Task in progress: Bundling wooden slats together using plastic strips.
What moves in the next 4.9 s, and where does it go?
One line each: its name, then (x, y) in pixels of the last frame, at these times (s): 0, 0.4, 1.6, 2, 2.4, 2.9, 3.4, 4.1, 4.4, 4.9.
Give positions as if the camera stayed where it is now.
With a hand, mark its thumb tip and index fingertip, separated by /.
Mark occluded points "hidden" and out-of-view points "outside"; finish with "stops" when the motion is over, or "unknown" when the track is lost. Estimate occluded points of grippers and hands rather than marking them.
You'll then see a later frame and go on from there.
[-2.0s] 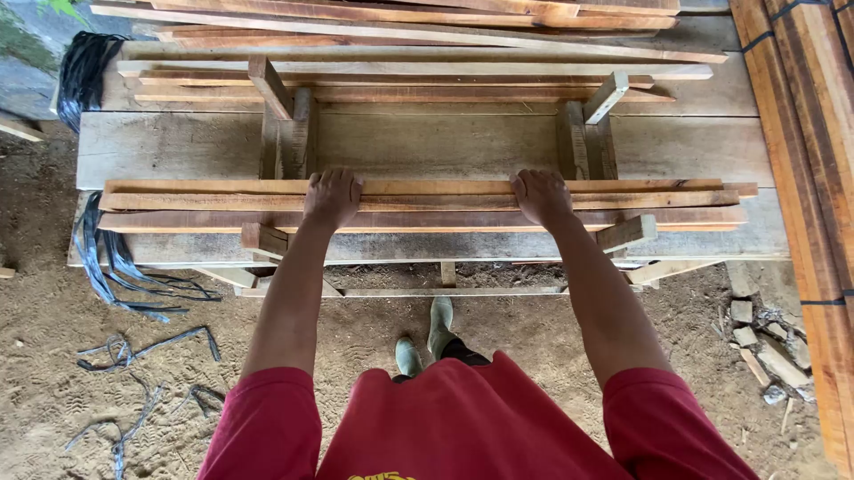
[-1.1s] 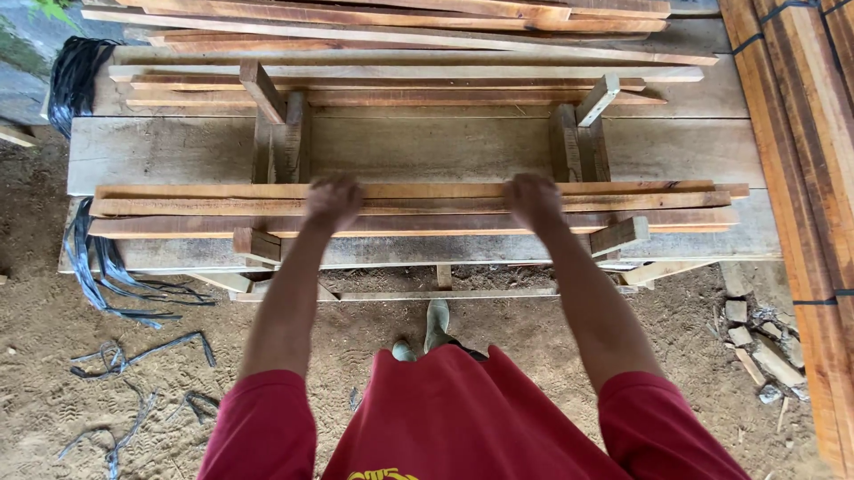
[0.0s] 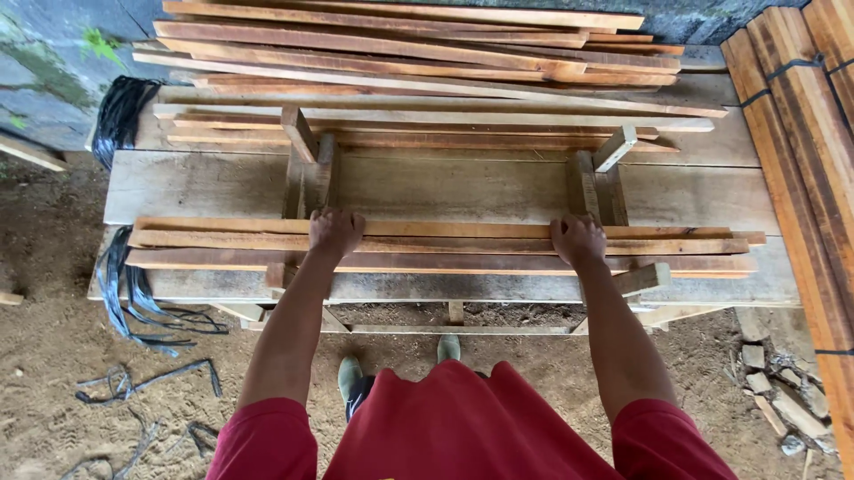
bundle of long wooden slats: (446, 247) (454, 253) (447, 247) (443, 243) (448, 243) (422, 249) (407, 249) (428, 244) (427, 244) (399, 250)
left hand: (357, 214)/(347, 224) (339, 222)/(327, 233) (282, 216)/(280, 220) (280, 212)/(279, 219) (295, 225)/(292, 219) (257, 274)/(263, 253) (169, 217)/(186, 203) (167, 219)/(189, 208) (183, 227)/(203, 212) (160, 208)/(181, 196)
right hand: (555, 220)/(562, 226) (467, 226)/(478, 234) (375, 224)/(398, 238) (371, 222)/(393, 230) (345, 224)/(364, 217) (272, 227)/(297, 223) (267, 232)/(286, 210) (269, 232)/(294, 206) (258, 238)/(281, 207) (237, 266)/(257, 214)

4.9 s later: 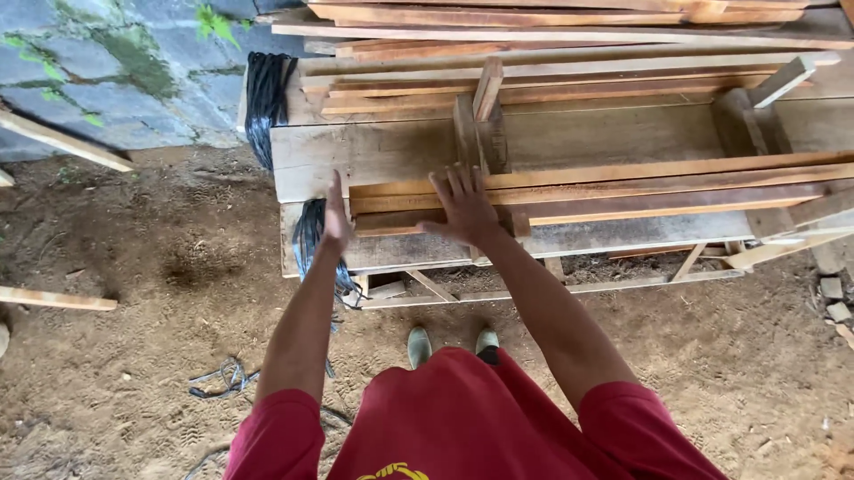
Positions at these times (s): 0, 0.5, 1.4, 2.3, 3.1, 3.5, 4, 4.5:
black plastic strip: hidden hidden hidden hidden (307, 188) (326, 213) (470, 185) (509, 197)
left hand: (329, 177)/(332, 168) (374, 190)/(359, 163) (319, 217)/(299, 218) (296, 206)/(292, 210) (276, 139)/(284, 140) (351, 146)/(351, 137) (443, 225)/(452, 218) (415, 266)/(429, 240)
right hand: (419, 228)/(430, 175) (414, 238)/(424, 179) (414, 239)/(426, 184) (410, 240)/(423, 184) (406, 233)/(418, 182) (412, 196)/(419, 175) (459, 117)/(449, 128) (471, 150)/(469, 153)

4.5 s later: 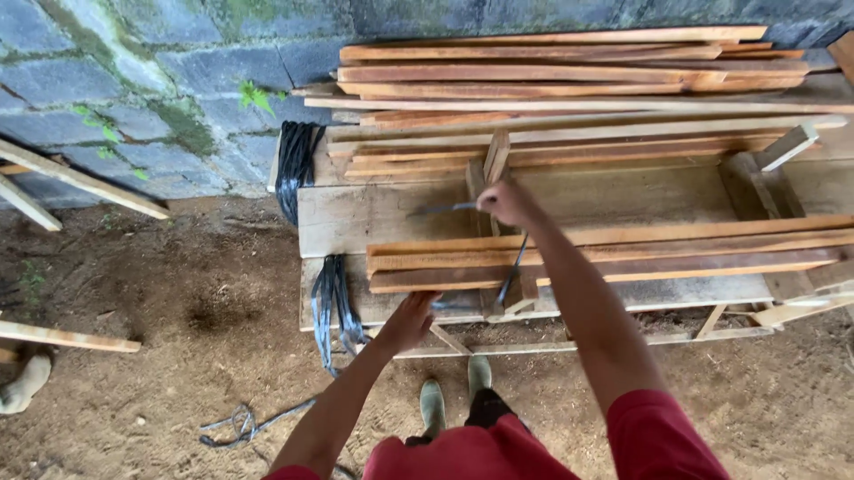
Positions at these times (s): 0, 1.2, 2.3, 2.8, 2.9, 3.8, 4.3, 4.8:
black plastic strip: (520, 251) (497, 271) (489, 225) (470, 247) (472, 250) (474, 248) (473, 259) (464, 262)
left hand: (429, 317)/(443, 291) (464, 302)/(452, 289) (465, 304)/(474, 300) (471, 329)/(481, 326) (469, 332)/(479, 327) (470, 264)/(472, 262) (455, 178)/(464, 175) (470, 213)/(479, 232)
right hand: (483, 207)/(481, 209) (468, 240)/(468, 244) (484, 219)/(482, 210) (483, 290)/(476, 283) (483, 302)/(475, 295) (479, 283)/(471, 281) (472, 223)/(482, 233) (475, 202)/(471, 209)

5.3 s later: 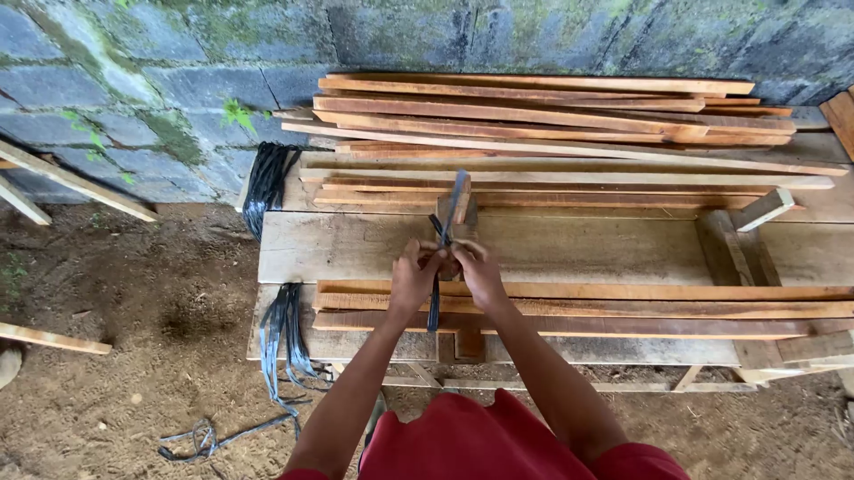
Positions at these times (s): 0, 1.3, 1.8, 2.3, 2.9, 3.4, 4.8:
left hand: (443, 252)/(438, 248) (427, 245)/(436, 252) (390, 253)/(400, 262) (387, 257)/(392, 260) (423, 250)/(435, 255) (414, 263)/(415, 285) (425, 272)/(431, 291)
right hand: (454, 244)/(446, 243) (448, 263)/(434, 251) (467, 260)/(465, 255) (456, 245)/(461, 246) (459, 238)/(451, 245) (448, 227)/(446, 232) (410, 246)/(422, 254)

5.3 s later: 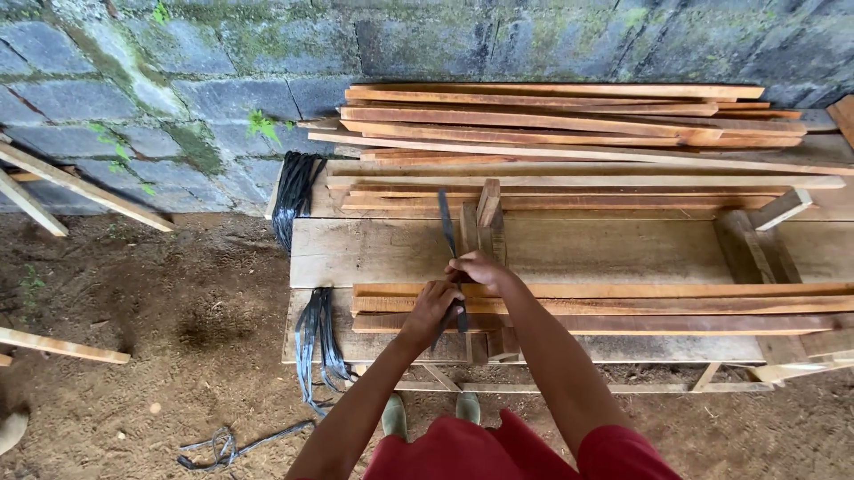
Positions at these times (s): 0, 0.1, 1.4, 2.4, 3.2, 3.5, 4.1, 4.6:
black plastic strip: (460, 308) (461, 309) (464, 314) (462, 309) (464, 318) (454, 271) (459, 309) (455, 309)
left hand: (464, 308)/(464, 298) (461, 301)/(462, 297) (451, 308)/(470, 299) (439, 271)/(442, 291) (452, 274)/(448, 298) (444, 273)/(451, 295) (449, 269)/(457, 291) (455, 263)/(455, 283)
right hand: (444, 261)/(445, 272) (448, 264)/(446, 275) (456, 258)/(453, 268) (469, 236)/(470, 249) (443, 257)/(448, 257) (429, 263)/(438, 262) (443, 248)/(442, 256) (450, 256)/(461, 263)

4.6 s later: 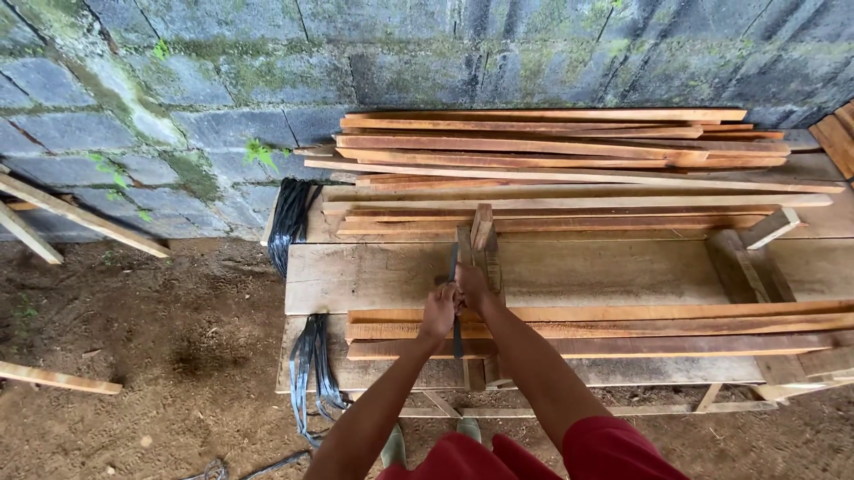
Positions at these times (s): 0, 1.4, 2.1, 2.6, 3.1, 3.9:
left hand: (456, 283)/(457, 303) (445, 284)/(452, 302) (429, 271)/(425, 282) (432, 277)/(436, 290) (438, 296)/(438, 312) (456, 304)/(452, 298)
right hand: (449, 274)/(461, 281) (435, 263)/(438, 275) (460, 287)/(455, 299) (445, 309)/(457, 331) (449, 303)/(457, 324) (458, 273)/(449, 283)

